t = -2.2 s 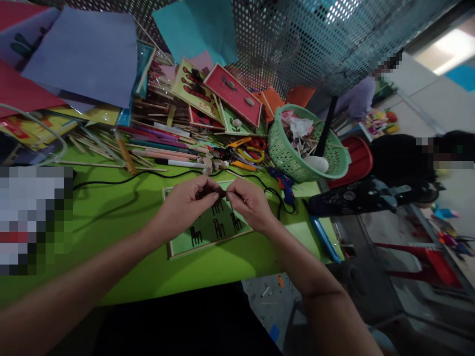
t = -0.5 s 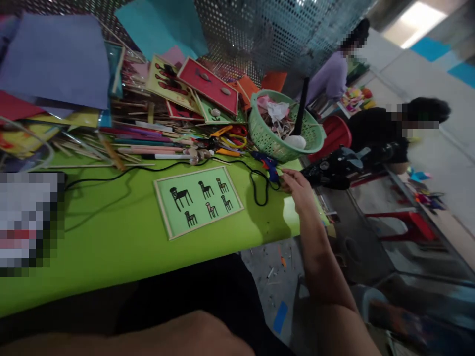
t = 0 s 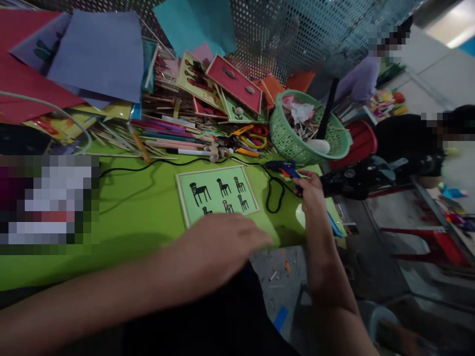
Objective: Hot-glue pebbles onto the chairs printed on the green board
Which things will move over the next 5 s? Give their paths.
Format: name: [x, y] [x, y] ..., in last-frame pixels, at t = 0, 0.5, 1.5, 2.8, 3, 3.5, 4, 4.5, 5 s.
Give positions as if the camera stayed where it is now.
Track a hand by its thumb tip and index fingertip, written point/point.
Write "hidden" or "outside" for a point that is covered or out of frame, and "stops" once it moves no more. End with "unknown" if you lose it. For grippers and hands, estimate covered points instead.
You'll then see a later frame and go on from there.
blue hot glue gun: [287, 171] [312, 170] [271, 175] [238, 183] [256, 176] [259, 184] stops
left hand: [253, 251]/[270, 250] [201, 171]/[201, 168] [196, 169]/[198, 166] [191, 167]/[197, 164] [189, 167]/[194, 162] stops
right hand: [293, 178]/[301, 173] [308, 193]/[304, 182] [267, 188]/[262, 187] [237, 196]/[237, 197] [252, 189]/[253, 192] [257, 195]/[257, 196] [257, 196]/[254, 194] stops

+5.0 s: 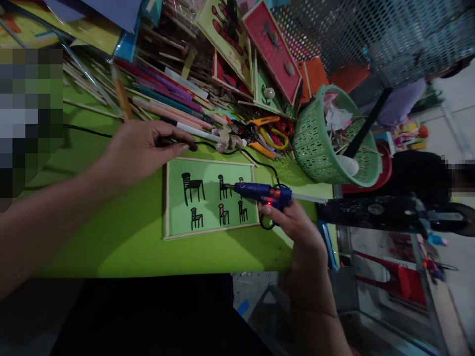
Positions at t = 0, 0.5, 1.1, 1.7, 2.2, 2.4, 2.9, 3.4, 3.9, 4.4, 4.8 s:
blue hot glue gun: [266, 194] [266, 194] [266, 193] [292, 187] [363, 188] [322, 187] [313, 186] stops
small dark brown pebble: [193, 147] [193, 147] [194, 147] [214, 160] [219, 160] [223, 163] [229, 185] stops
left hand: [188, 149]/[192, 142] [188, 149]/[192, 143] [187, 149]/[192, 141] [207, 165]/[211, 158] [214, 166]/[214, 156] [219, 171]/[217, 160] [226, 187]/[231, 180] [231, 187]/[235, 184] [233, 187]/[229, 179] [228, 189]/[223, 184] [228, 187]/[227, 185]
right hand: [259, 208]/[256, 204] [259, 207]/[254, 201] [260, 206]/[259, 205] [298, 198]/[279, 202] [385, 198]/[330, 194] [335, 186]/[308, 192] [323, 186]/[302, 192] [325, 187]/[303, 196] [326, 186]/[302, 196] [322, 188]/[299, 191] [324, 187]/[301, 191]

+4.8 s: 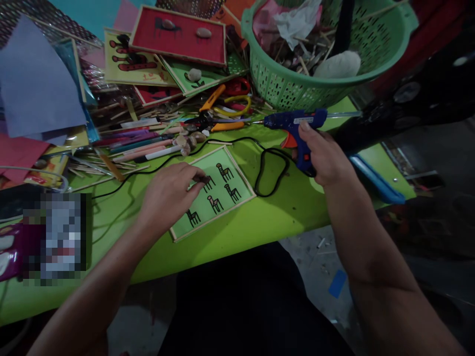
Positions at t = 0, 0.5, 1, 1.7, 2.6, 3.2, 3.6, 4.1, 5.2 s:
blue hot glue gun: [296, 126] [295, 126] [294, 126] [295, 126] [289, 141] [276, 145] stops
clump of grey pebbles: [189, 142] [189, 142] [189, 142] [189, 142] [189, 142] [189, 142] [183, 142] [173, 146] [169, 150]
left hand: [204, 182]/[205, 180] [202, 179]/[207, 178] [204, 181]/[206, 180] [196, 178]/[197, 174] [183, 172]/[180, 176] [147, 157]/[150, 163] [146, 156]/[149, 162] [164, 158]/[173, 149] [165, 160]/[176, 156]
right hand: [303, 121]/[290, 140] [302, 121]/[287, 141] [298, 122]/[291, 144] [298, 123]/[291, 139] [302, 125]/[304, 144] [198, 132]/[190, 133] [188, 153]/[177, 143] [171, 150]/[174, 135] [155, 140]/[170, 151]

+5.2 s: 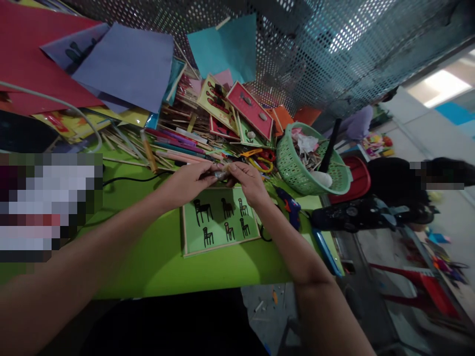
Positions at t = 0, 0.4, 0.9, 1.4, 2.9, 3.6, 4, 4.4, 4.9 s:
right hand: [229, 164]/[223, 173] [233, 159]/[223, 169] [234, 156]/[225, 166] [257, 146]/[250, 155] [221, 176]/[222, 184] [221, 177]/[219, 182] [225, 176]/[222, 182] stops

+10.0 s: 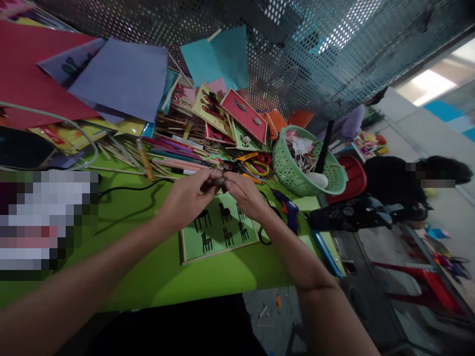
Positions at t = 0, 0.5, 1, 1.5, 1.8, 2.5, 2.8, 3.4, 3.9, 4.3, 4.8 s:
left hand: [216, 187]/[219, 181] [218, 183]/[220, 176] [214, 187]/[216, 183] [220, 186]/[221, 178] [225, 186]/[224, 177] [219, 184]/[219, 173] [217, 188]/[219, 179] [221, 185]/[223, 178] [227, 181]/[225, 175] [227, 178]/[227, 177] [225, 181]/[228, 178]
right hand: [224, 181]/[221, 190] [229, 172]/[223, 181] [227, 184]/[227, 191] [232, 182]/[233, 187] [232, 181]/[233, 187] [241, 167]/[233, 183] [226, 180]/[230, 187] [229, 181]/[231, 190] [232, 177]/[230, 185] [233, 178]/[229, 182] [223, 183]/[233, 193]

